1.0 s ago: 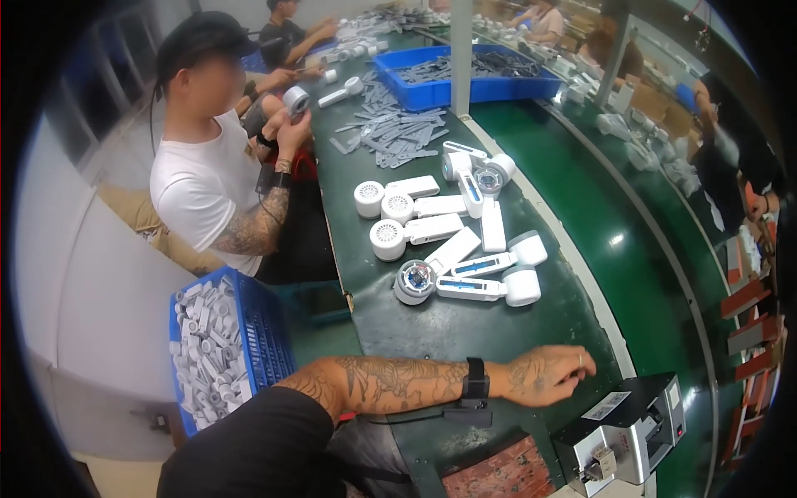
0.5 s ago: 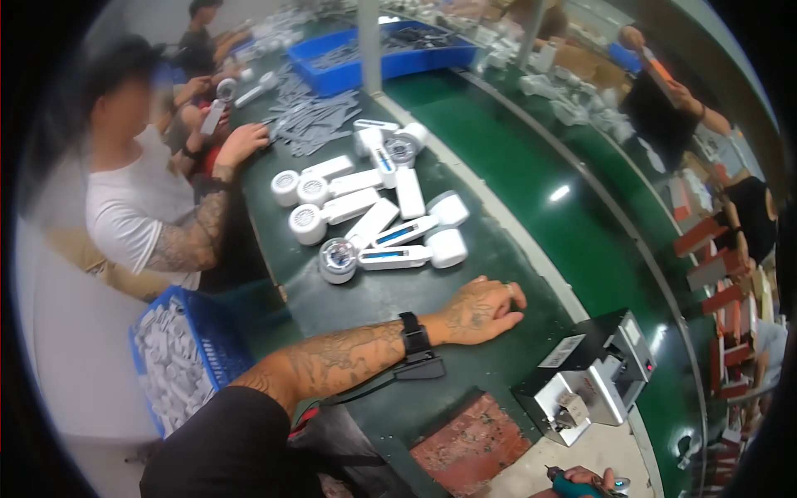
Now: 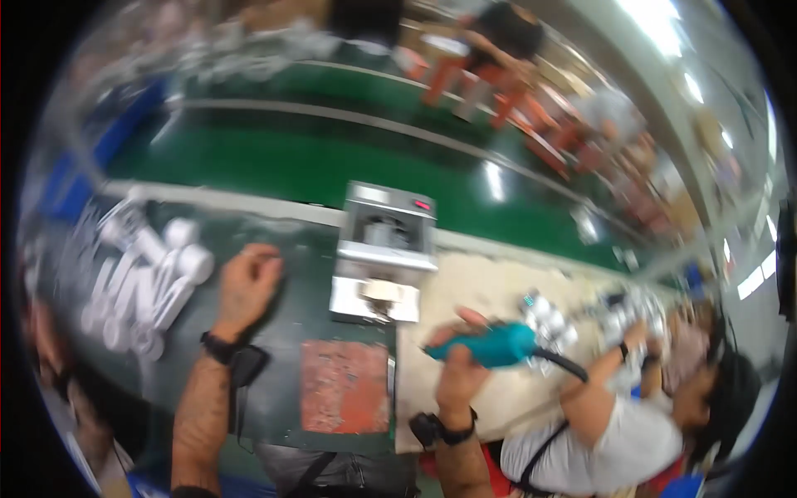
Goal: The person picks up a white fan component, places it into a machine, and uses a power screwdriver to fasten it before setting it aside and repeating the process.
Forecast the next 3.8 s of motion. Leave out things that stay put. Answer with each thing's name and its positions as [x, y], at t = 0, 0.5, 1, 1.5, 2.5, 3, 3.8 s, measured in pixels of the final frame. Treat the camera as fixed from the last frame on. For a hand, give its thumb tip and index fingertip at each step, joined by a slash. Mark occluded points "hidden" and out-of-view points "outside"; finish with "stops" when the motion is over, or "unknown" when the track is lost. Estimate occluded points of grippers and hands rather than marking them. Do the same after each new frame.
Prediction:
teal power screwdriver: [488, 346] [538, 441] [547, 435] [546, 400] [454, 260] [470, 327] [476, 283]
white handheld fan: [532, 312] [532, 312] [528, 316] [427, 368] [400, 365] stops
left hand: [278, 263]/[277, 254] [521, 335]/[511, 325] [526, 334]/[512, 320] [407, 387]/[411, 366] [391, 383]/[392, 350] stops
right hand: [463, 350]/[471, 312] [499, 450]/[511, 406] [517, 441]/[520, 403] [521, 407]/[514, 364] [414, 256]/[404, 256] [448, 336]/[430, 304] [450, 268]/[430, 257]

